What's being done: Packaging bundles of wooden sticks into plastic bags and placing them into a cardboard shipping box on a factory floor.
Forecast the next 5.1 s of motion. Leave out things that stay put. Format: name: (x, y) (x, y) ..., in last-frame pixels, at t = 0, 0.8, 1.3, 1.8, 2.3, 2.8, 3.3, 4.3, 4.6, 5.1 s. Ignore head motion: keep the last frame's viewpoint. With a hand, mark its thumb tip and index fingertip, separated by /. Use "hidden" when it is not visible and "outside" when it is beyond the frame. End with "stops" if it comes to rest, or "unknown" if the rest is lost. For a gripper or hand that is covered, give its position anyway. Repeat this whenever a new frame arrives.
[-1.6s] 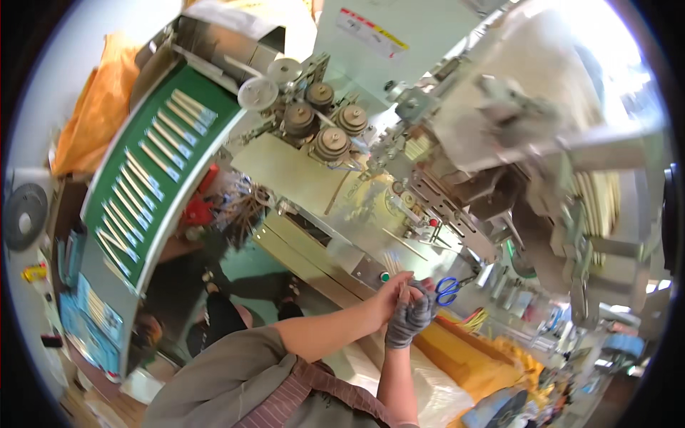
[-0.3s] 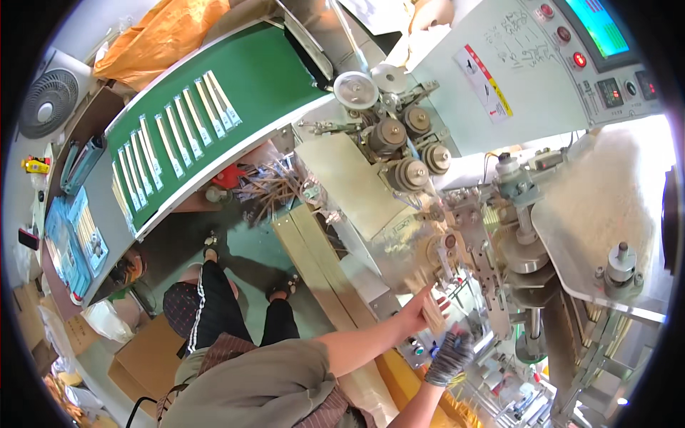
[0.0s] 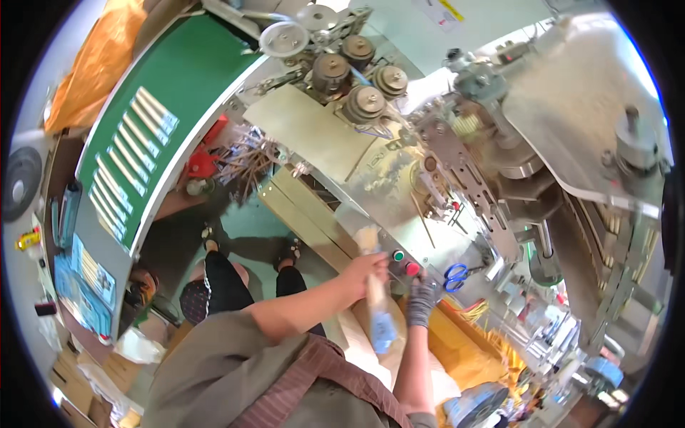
bundle of bare wooden chopsticks: (372, 270) (388, 235) (408, 223) (368, 258) (306, 295) (297, 270) (221, 252) (63, 228) (62, 232) (61, 225)
crumpled blue and clear plastic wrappers: (382, 330) (427, 282) (476, 303) (439, 260) (430, 242) (421, 235) (306, 316) hidden (40, 111) hidden
loose pair of wooden chopsticks: (423, 221) (423, 221) (423, 221) (423, 221) (404, 225) (365, 233) (277, 248) (77, 184) (76, 188) (77, 168)
left hand: (385, 253)/(379, 258) (400, 217)/(413, 229) (405, 196)/(417, 205) (386, 241)/(376, 250) (323, 283)/(315, 292) (309, 258)/(312, 264) (228, 229)/(236, 234) (57, 217)/(64, 209) (54, 221)/(64, 209) (53, 221)/(66, 196)
right hand: (413, 279)/(422, 271) (413, 248)/(401, 245) (467, 265)/(454, 263) (439, 265)/(442, 254) (441, 248)/(444, 240) (431, 239)/(435, 234) (294, 274)/(301, 263) unknown

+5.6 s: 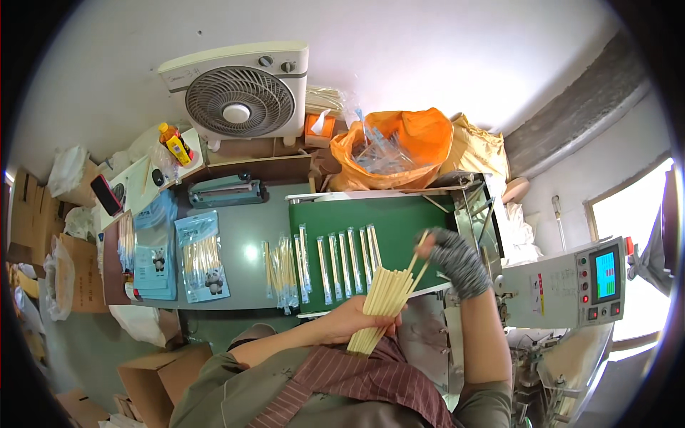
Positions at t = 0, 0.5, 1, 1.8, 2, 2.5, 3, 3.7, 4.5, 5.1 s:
bundle of bare wooden chopsticks: (379, 310) (370, 315) (368, 318) (446, 377) (511, 403) hidden hidden hidden hidden hidden
loose pair of wooden chopsticks: (417, 262) (412, 312) (416, 303) hidden hidden hidden hidden hidden hidden hidden
blue-handled scissors: outside outside outside outside outside outside outside outside outside (477, 368)
single wrapped chopstick pair: (452, 280) (452, 280) (452, 280) (452, 280) (452, 280) (452, 280) (452, 280) (452, 280) (454, 275) (404, 248)
left hand: (393, 316)/(402, 308) (384, 323)/(391, 311) (385, 317)/(394, 314) (422, 398)/(416, 398) (431, 423)/(427, 420) (436, 419)/(434, 421) (441, 421)/(438, 424) (436, 338)/(433, 336) (439, 271)/(439, 270) (405, 246)/(409, 240)
right hand: (417, 253)/(419, 250) (403, 295)/(406, 281) (447, 276)/(445, 271) (444, 378)/(433, 364) (520, 401)/(513, 393) (569, 376)/(576, 369) (556, 383)/(570, 374) (454, 413)/(458, 410) outside (485, 361)/(492, 349)

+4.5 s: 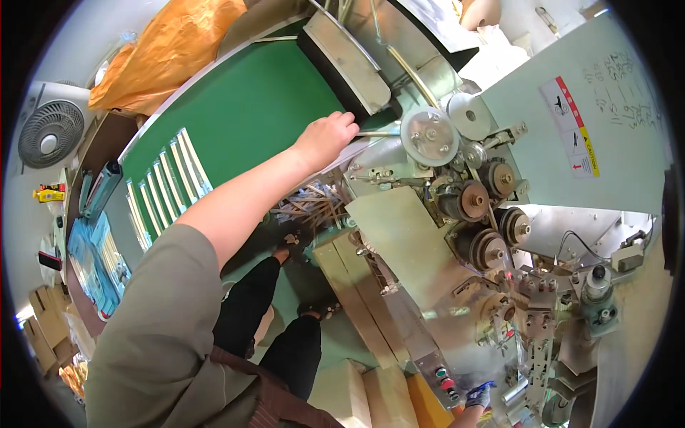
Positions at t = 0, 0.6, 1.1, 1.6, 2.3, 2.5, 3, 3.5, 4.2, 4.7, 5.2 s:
blue-handled scissors: (484, 388) (471, 328) (512, 260) (523, 257) (521, 268) (529, 256) (527, 255) (523, 266) (546, 243) (546, 204) (537, 200)
single wrapped chopstick pair: (369, 134) (241, 131) (242, 124) stops
left hand: (345, 139)/(345, 135) (264, 125)/(267, 113) (303, 133)/(294, 111) (305, 133)/(296, 110) unknown
right hand: (483, 385)/(481, 381) (469, 336)/(490, 299) (500, 222)/(505, 216) (509, 219)/(513, 204) (515, 267)/(512, 220) (518, 252)/(511, 202) (503, 247)/(508, 215) (495, 243)/(505, 225) (550, 229)/(554, 195) (559, 182)/(551, 164) (546, 178)/(541, 167)

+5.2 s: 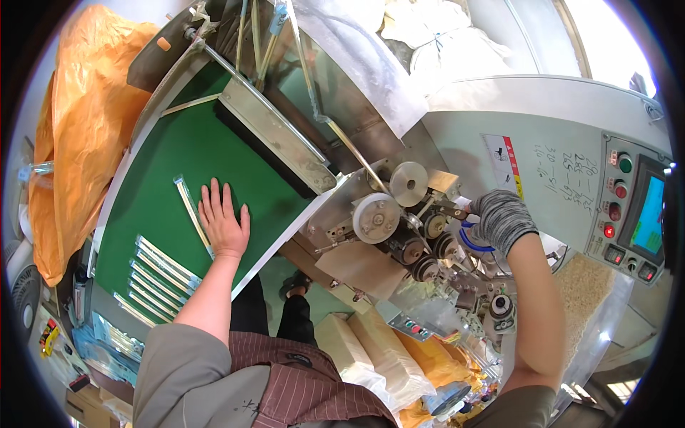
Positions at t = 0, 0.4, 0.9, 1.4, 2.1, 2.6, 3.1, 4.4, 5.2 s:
blue-handled scissors: (467, 219) (454, 259) (376, 314) (324, 227) (303, 271) (332, 287) (352, 318) (232, 256) (113, 343)
bunch of wrapped chopstick pairs: (302, 62) (302, 62) (285, 54) (250, 77) (224, 7) (331, 105) (301, 94) (174, 235) (153, 307)
right hand: (473, 232)/(472, 212) (455, 273)/(466, 251) (377, 307)/(350, 271) (321, 181)/(295, 182) (308, 248)/(303, 237) (342, 277)/(318, 272) (364, 300)/(341, 293) (259, 239)/(269, 211) (162, 257)/(167, 238)

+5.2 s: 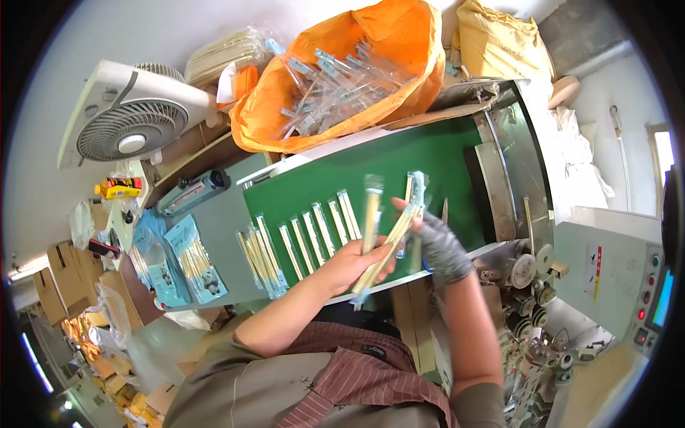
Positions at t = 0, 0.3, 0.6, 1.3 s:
bunch of wrapped chopstick pairs: (387, 242) (404, 213) (400, 211) (400, 249)
left hand: (386, 248)/(395, 251) (407, 241)/(413, 198) (406, 226)/(405, 195) (404, 232)/(413, 243)
right hand: (410, 215)/(405, 206) (386, 223)/(389, 213) (383, 212)/(391, 200) (409, 294)/(435, 261)

